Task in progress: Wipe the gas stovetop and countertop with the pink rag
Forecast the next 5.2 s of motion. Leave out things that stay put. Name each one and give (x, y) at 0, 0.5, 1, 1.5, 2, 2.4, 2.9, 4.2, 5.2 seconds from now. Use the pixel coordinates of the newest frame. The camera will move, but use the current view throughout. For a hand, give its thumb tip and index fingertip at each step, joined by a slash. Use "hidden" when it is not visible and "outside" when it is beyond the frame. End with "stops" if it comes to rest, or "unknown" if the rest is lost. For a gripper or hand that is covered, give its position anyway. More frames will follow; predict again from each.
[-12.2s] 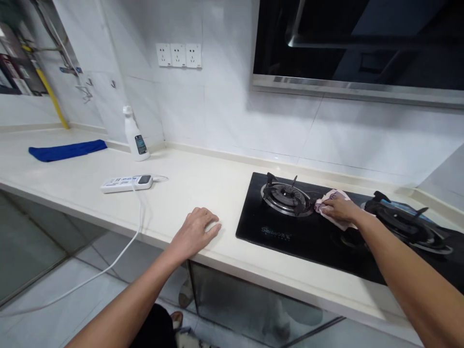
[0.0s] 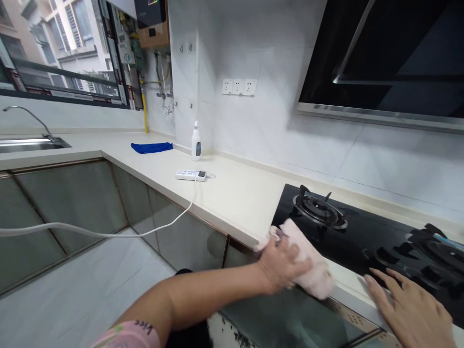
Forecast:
pink rag: (299, 259) (290, 258) (242, 229) (337, 275) (305, 260) (298, 256) hidden outside (369, 231)
left hand: (297, 280)/(308, 263) (287, 281)/(293, 257) (247, 247)/(250, 225) (345, 305)/(353, 284) (264, 218)/(265, 211) (261, 217)/(258, 212) stops

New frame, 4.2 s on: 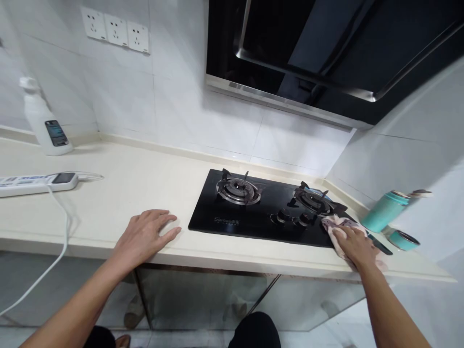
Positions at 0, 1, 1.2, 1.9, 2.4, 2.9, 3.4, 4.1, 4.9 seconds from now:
pink rag: (348, 237) (273, 203) (271, 202) (237, 228) (201, 237) (320, 252) (355, 262) (194, 247) (314, 261)
left hand: (176, 229)/(175, 220) (175, 229)/(175, 223) (175, 229)/(175, 222) (177, 229)/(175, 223) (169, 220)/(173, 215) (173, 221)/(174, 222) stops
right hand: (335, 230)/(336, 229) (275, 196)/(275, 196) (268, 202)/(267, 201) (223, 230)/(225, 219) (173, 258)/(174, 237) (312, 247)/(313, 240) (343, 247)/(342, 243) (180, 275)/(170, 262) unknown

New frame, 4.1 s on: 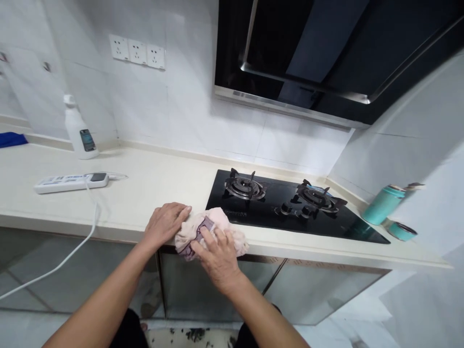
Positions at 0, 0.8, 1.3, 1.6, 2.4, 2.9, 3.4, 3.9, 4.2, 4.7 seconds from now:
pink rag: (209, 233) (316, 246) (382, 255) (303, 245) (218, 239) (262, 248) (188, 239) (40, 226) (80, 232) (227, 244)
left hand: (190, 210)/(189, 213) (192, 211)/(190, 212) (194, 212)/(191, 213) (195, 212)/(193, 213) (220, 250)/(221, 221) (268, 254)/(274, 240) (188, 257)/(193, 235) (53, 243)/(57, 211) (95, 245)/(100, 216) (236, 253)/(240, 235)

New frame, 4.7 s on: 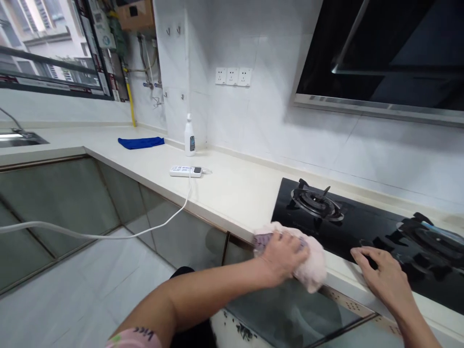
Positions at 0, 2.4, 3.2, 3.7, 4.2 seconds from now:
pink rag: (291, 253) (255, 219) (232, 189) (259, 209) (278, 211)
left hand: (303, 267)/(308, 249) (275, 217)/(270, 209) (246, 184)/(240, 180) (270, 187)/(270, 191) (296, 213)/(291, 202)

